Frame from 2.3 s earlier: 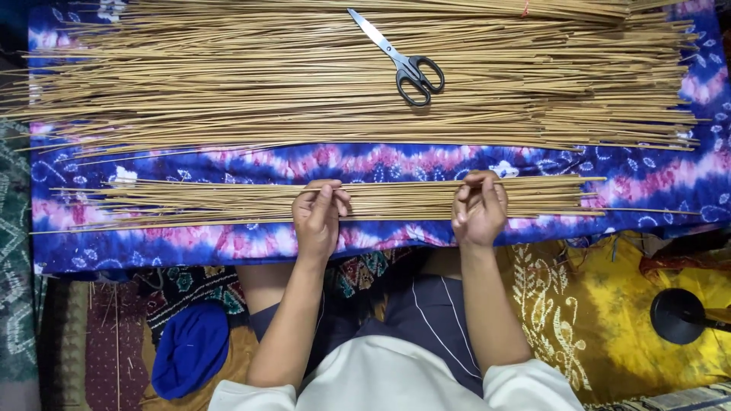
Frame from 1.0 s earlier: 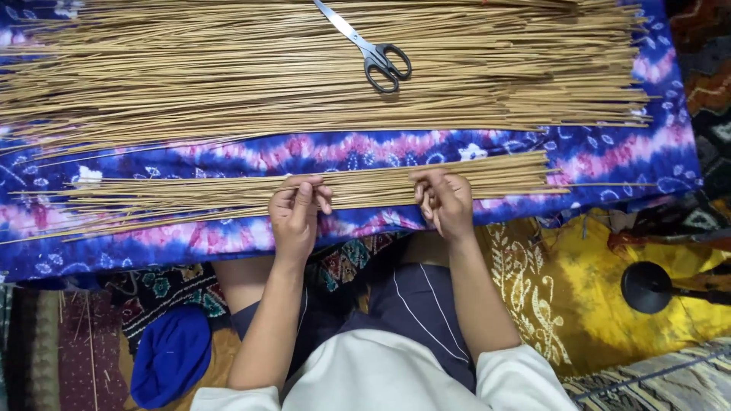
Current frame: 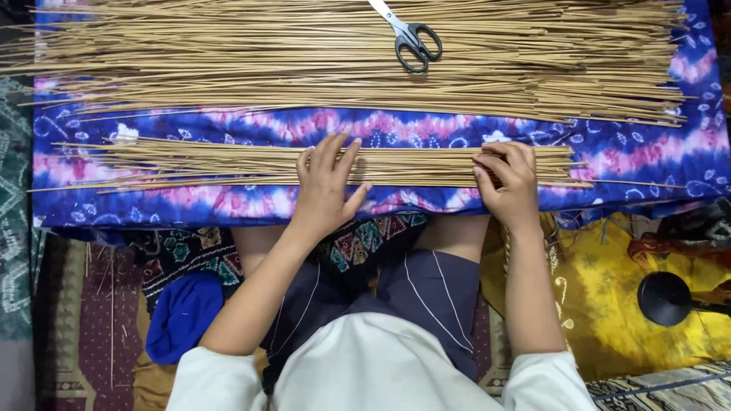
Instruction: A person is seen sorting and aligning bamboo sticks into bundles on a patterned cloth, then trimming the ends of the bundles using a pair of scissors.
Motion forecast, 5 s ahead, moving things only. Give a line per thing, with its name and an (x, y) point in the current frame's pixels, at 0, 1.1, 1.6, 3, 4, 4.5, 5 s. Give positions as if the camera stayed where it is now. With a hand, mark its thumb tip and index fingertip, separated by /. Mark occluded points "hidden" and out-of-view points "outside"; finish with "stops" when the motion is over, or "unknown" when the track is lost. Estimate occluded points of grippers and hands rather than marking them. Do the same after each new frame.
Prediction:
small bundle of bamboo sticks: (348, 167) (335, 207) (341, 202) (310, 168) (332, 170) (326, 174) (317, 171)
left hand: (369, 185)/(360, 141) (352, 209)/(350, 200) (334, 209)/(338, 198) (403, 175)/(401, 172) (435, 188)/(440, 182) (451, 194)/(455, 187) (409, 183)/(418, 172)
right hand: (474, 167)/(474, 158) (473, 215)/(468, 194) (488, 212)/(492, 191) (678, 194)/(641, 166) (622, 174)/(561, 129) (589, 173)/(539, 149) (551, 167)/(539, 192)

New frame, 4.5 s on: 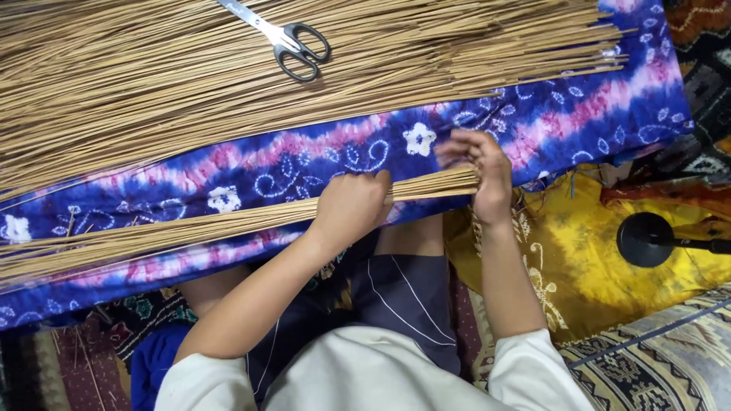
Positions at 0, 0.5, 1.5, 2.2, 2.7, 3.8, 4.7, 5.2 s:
small bundle of bamboo sticks: (228, 224) (230, 216) (214, 221) (270, 202) (296, 195) (337, 180) (317, 184) (307, 182)
left hand: (375, 201)/(376, 194) (331, 200)/(335, 187) (309, 203)/(307, 197) (251, 209)/(249, 204) (288, 207)/(284, 187) (287, 199)/(276, 193) (254, 214)/(239, 208) (241, 212)/(231, 207)
right hand: (500, 150)/(451, 130) (475, 141)/(471, 169) (470, 157)/(466, 139) (458, 156)/(460, 151) (366, 190)/(372, 176) (385, 179)/(387, 169) (408, 160)/(416, 161) (384, 170)/(386, 169)

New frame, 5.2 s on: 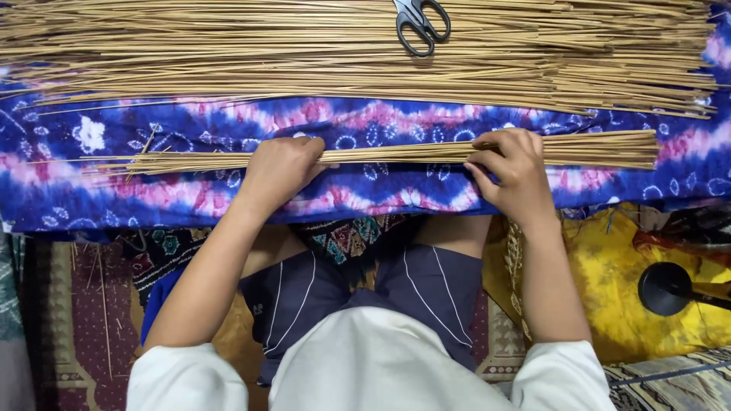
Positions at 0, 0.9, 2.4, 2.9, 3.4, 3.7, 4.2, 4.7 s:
small bundle of bamboo sticks: (391, 154) (389, 152) (290, 146) (286, 53) (399, 32) (414, 4) (434, 26) (372, 10)
left hand: (318, 165)/(311, 158) (314, 167)/(306, 158) (318, 140)/(318, 142) (322, 123)/(227, 57) outside (531, 8)/(479, 72) (533, 50)/(509, 62) outside/(415, 70)
right hand: (467, 163)/(471, 162) (509, 159)/(518, 154) (473, 171)/(485, 166) (475, 151)/(461, 143) (352, 93)/(373, 119) (369, 133)/(381, 135) (357, 137)/(371, 142) (365, 129)/(382, 147)

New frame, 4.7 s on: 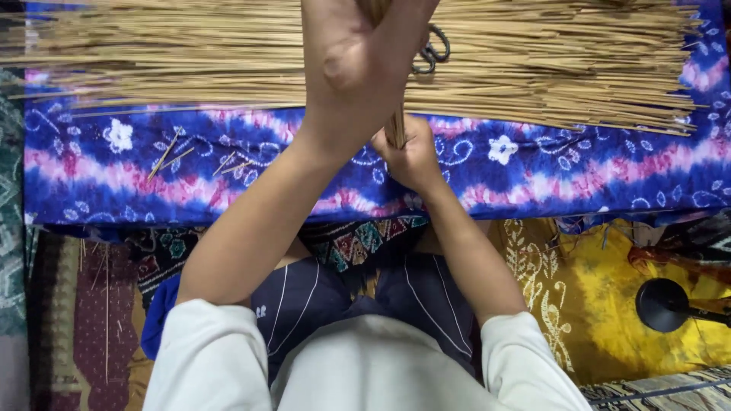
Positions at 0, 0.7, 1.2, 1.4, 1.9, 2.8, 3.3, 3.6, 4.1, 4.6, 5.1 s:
small bundle of bamboo sticks: (386, 23) (454, 36) (463, 32) (481, 21) (289, 80) (344, 166) (410, 173) (470, 170) (503, 166) (516, 155) (517, 155)
left hand: outside/(422, 50) (517, 31)/(491, 69) (535, 41)/(508, 64) (565, 18)/(514, 71) (340, 87)/(369, 106) (335, 165)/(330, 161) (394, 181)/(389, 169) (345, 175)/(338, 172) (393, 177)/(381, 168) (369, 164)/(355, 159) (360, 180)/(357, 152)
right hand: (374, 133)/(388, 149) (372, 141)/(385, 152) (380, 137)/(391, 153) (395, 134)/(406, 152) (461, 158)/(451, 163) (528, 170)/(538, 170) (436, 182)/(436, 171) (491, 176)/(497, 168) (411, 168)/(411, 163) (422, 175)/(421, 159) (417, 178)/(414, 153)

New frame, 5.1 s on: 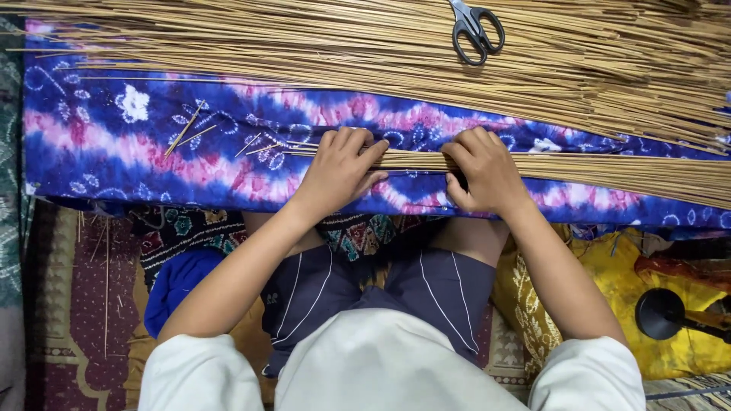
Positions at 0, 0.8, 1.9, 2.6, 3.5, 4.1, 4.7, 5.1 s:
black-handled scissors: (466, 18) (456, 18) (385, 185) (375, 198) (369, 202) stops
left hand: (384, 174)/(385, 145) (416, 48)/(410, 25) (308, 149)/(309, 147) (311, 154)/(310, 157) (311, 149)/(313, 151) (310, 151)/(312, 151) (301, 158)/(302, 147) (298, 151)/(303, 146)
right hand: (445, 177)/(444, 149) (481, 52)/(489, 34) (402, 204)/(374, 226) (382, 219)/(368, 240) (374, 225)/(365, 246) stops

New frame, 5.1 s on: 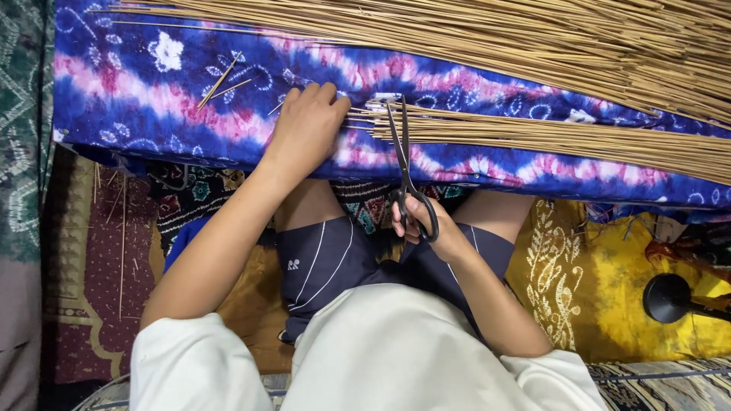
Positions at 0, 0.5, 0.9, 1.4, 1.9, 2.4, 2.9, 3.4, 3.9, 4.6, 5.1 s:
black-handled scissors: (405, 175) (399, 175) (380, 175) (372, 158) (368, 151) (366, 150) (375, 146) (384, 154) (367, 179) (364, 155) (369, 152)
left hand: (334, 116)/(339, 111) (326, 111)/(338, 102) (333, 111)/(345, 93) (331, 112)/(343, 97) (330, 115)/(342, 103) (330, 116)/(340, 111) (323, 104)/(338, 95) (335, 106)/(338, 106) (338, 104)/(339, 104) (334, 115)/(338, 116) (317, 107)/(326, 101)
right hand: (409, 198)/(395, 219) (404, 198)/(392, 221) (388, 194)/(375, 223) (373, 172)/(366, 203) (367, 168)/(366, 201) (362, 170)/(362, 202) (368, 170)/(370, 199) (381, 176)/(372, 207) (367, 203)/(362, 229) (359, 174)/(360, 206) (364, 179)/(365, 210)

